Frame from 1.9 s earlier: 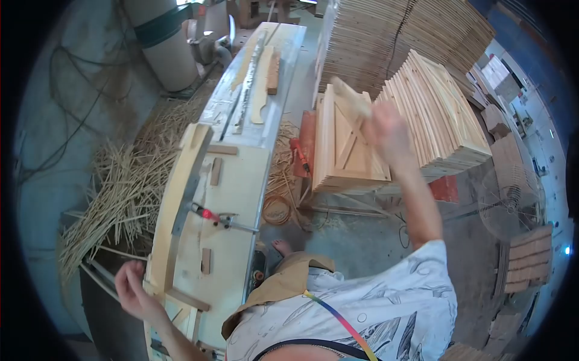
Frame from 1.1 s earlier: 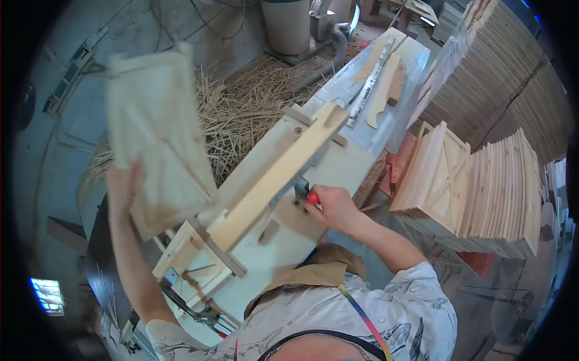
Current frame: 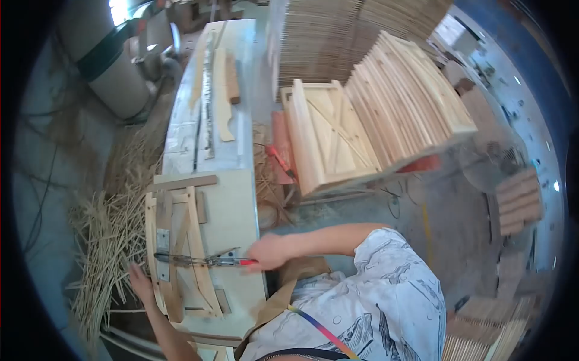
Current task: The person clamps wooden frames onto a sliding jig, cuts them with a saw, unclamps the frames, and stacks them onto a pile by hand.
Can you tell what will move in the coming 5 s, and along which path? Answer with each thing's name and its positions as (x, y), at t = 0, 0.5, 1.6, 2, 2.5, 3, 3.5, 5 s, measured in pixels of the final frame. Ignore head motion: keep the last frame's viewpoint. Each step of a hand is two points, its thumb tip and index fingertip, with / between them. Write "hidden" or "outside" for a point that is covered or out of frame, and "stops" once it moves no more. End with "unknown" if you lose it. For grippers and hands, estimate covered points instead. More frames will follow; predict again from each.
wooden frame panel with X brace: (183, 251) (191, 263) (195, 267) (192, 266) (186, 249) (188, 246) (185, 232) (192, 277)
wooden frame panel with X brace: (208, 350) outside outside outside (200, 339) (174, 257) (169, 239) outside
sliding saw table with jig board: (217, 253) (232, 323) (236, 317) (234, 299) (236, 257) (232, 245) (229, 242) (242, 322)
red-handled toggle clamp with wooden bar: (199, 260) (219, 271) stops
left hand: (139, 264)/(136, 263) outside outside (279, 257)/(279, 261) (243, 212)/(268, 220) (241, 210)/(265, 214) (244, 216)/(265, 219) outside
right hand: (258, 263)/(262, 254) (199, 198)/(214, 188) (209, 204)/(218, 188) (217, 185)/(218, 178) (250, 37)/(256, 39) (242, 47)/(250, 55) (241, 46)/(250, 53) (254, 278)/(254, 274)

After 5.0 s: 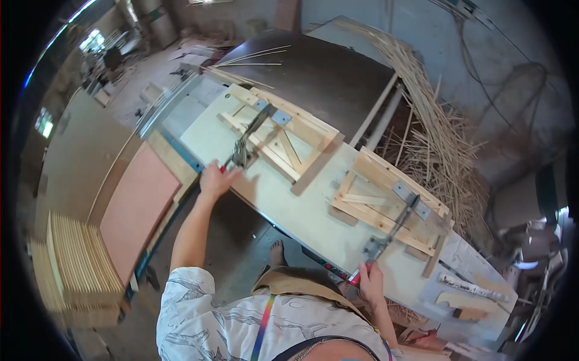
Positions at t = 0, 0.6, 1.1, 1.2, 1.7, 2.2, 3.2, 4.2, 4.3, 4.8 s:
wooden frame panel with X brace: (391, 206) (383, 197) stops
wooden frame panel with X brace: (280, 134) (282, 125) (274, 118) (274, 118) (274, 118) (224, 80) (58, 241) (62, 249) stops
red-handled toggle clamp with wooden bar: (389, 236) (387, 222) (387, 224) (391, 222) (376, 233) stops
red-handled toggle clamp with wooden bar: (246, 140) (249, 127) (241, 121) (237, 123) (208, 127) stops
left hand: (244, 171)/(224, 169) (234, 157)/(227, 162) (211, 131)/(212, 144) (200, 126)/(208, 140) (193, 129)/(205, 133) (141, 198)/(147, 199) (54, 284)/(55, 278) (70, 288)/(71, 287) (79, 268)/(77, 263) (161, 158)/(163, 158)
right hand: (365, 265)/(365, 265) (355, 252)/(359, 262) (360, 271)/(372, 262) (369, 262)/(378, 257) (309, 71)/(323, 64) (254, 67)/(260, 65) (46, 200)/(52, 190) (62, 221)/(65, 215) (93, 224)/(94, 223) (298, 253)/(305, 249)

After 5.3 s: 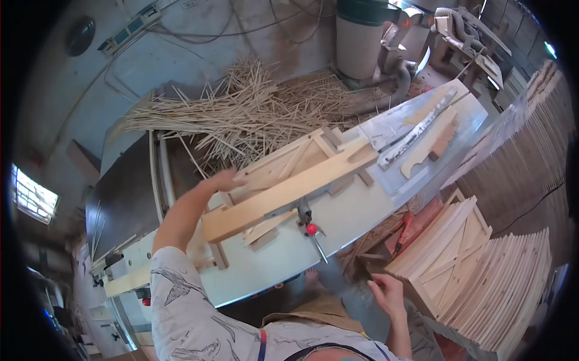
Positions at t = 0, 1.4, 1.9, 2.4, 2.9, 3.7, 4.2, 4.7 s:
wooden frame panel with X brace: (280, 176) (163, 252) (181, 258) (174, 252) stops
wooden frame panel with X brace: (451, 257) hidden hidden hidden hidden (483, 236) (160, 188) (151, 137)
red-handled toggle clamp with wooden bar: (304, 212) (304, 212) (304, 212) (304, 212) (304, 212) (304, 212) (297, 214) (289, 215)
red-handled toggle clamp with wooden bar: (143, 293) (144, 303) (166, 280) (166, 284) (171, 278) (160, 287) stops
left hand: (249, 174)/(240, 165) (152, 305)/(145, 305) (179, 306)/(178, 309) (185, 305)/(189, 311) (195, 299)/(195, 303) (155, 308)/(144, 304) (73, 240)/(97, 225) (121, 139)/(125, 136)
right hand: (376, 283)/(380, 276) (152, 231)/(151, 224) (172, 228)/(169, 225) (102, 292)/(99, 282) (267, 315)/(265, 301) (482, 316)/(484, 316) outside (289, 249)/(302, 239)

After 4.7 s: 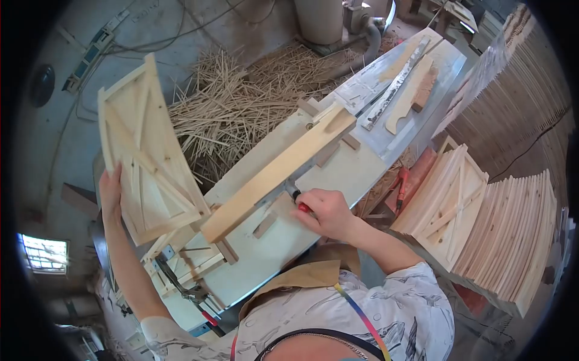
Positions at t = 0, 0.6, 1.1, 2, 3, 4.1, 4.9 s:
wooden frame panel with X brace: (185, 257) (185, 257) (185, 257) (193, 256) (194, 252) (224, 218) hidden
wooden frame panel with X brace: (149, 153) (255, 167) (283, 174) (272, 170) (270, 173) (297, 149) (375, 83)
sliding saw table with jig board: (276, 217) (276, 217) (276, 217) (274, 230) (263, 236) (296, 214) (368, 128)
red-handled toggle clamp with wooden bar: (291, 190) (295, 192) (286, 178) (296, 187) stops
left hand: (123, 163)/(125, 160) (235, 152)/(233, 149) (265, 143)/(257, 147) (226, 300)/(239, 299) (221, 296)/(237, 298) (363, 169)/(368, 188) (375, 134)/(368, 139)
right hand: (299, 217)/(308, 205) (297, 199)/(307, 203) (324, 235)/(334, 234) (338, 133)/(360, 137) (336, 136)/(356, 140) (453, 68)/(453, 73) (446, 72)/(447, 82)

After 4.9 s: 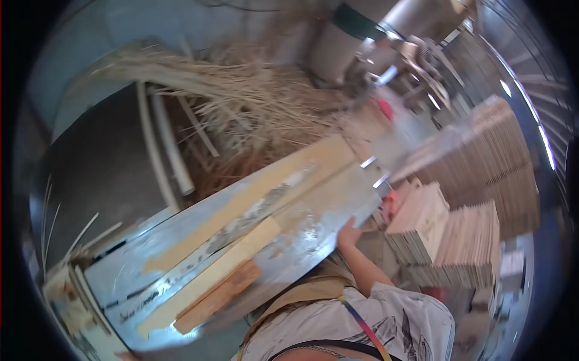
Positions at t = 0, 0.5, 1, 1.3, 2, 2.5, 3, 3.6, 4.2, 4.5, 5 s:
wooden frame panel with X brace: hidden hidden (123, 282) (84, 317) (72, 318) hidden hidden (83, 300) hidden hidden hidden
wooden frame panel with X brace: (72, 307) (100, 273) (163, 258) (168, 260) (151, 261) (145, 259) (158, 249) stops
sliding saw table with jig board: (109, 320) (148, 282) (181, 290) (154, 314) (135, 305) (133, 311) (150, 299) stops
red-handled toggle clamp with wooden bar: hidden hidden hidden hidden (192, 274) (163, 297) (169, 319) hidden hidden hidden hidden
left hand: (121, 328)/(115, 327) (200, 284)/(192, 284) (230, 313)/(230, 318) outside (97, 349)/(106, 357) unknown
right hand: (355, 218)/(352, 232) (385, 193)/(379, 204) (406, 162)/(412, 162) (298, 243)/(294, 239) (194, 323)/(199, 317) (176, 352)/(178, 340) (154, 347)/(159, 330) (73, 272)/(76, 264) unknown

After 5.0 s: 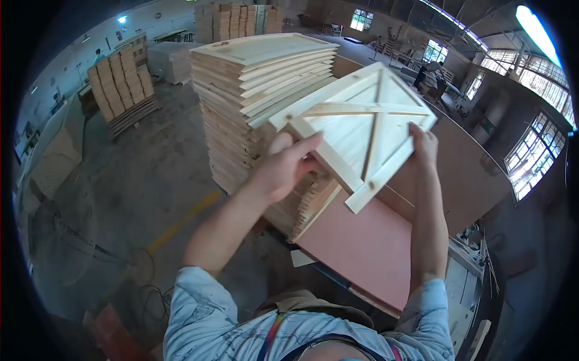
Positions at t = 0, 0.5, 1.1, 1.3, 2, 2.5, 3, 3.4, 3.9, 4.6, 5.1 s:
wooden frame panel with X brace: (362, 126) (323, 115) (419, 188) hidden hidden hidden hidden hidden hidden hidden hidden
wooden frame panel with X brace: outside outside outside outside outside hidden (495, 357) (450, 356) (451, 357) outside outside
red-handled toggle clamp with wooden bar: (457, 358) (457, 358) (457, 358) (457, 358) (457, 358) (457, 358) (457, 358) (460, 354) (452, 354) outside outside
left hand: (319, 132)/(328, 130) (288, 129)/(288, 143) (440, 291)/(437, 295) outside outside unknown
right hand: (417, 124)/(413, 128) (381, 102)/(378, 107) (411, 355)/(407, 356) outside outside unknown

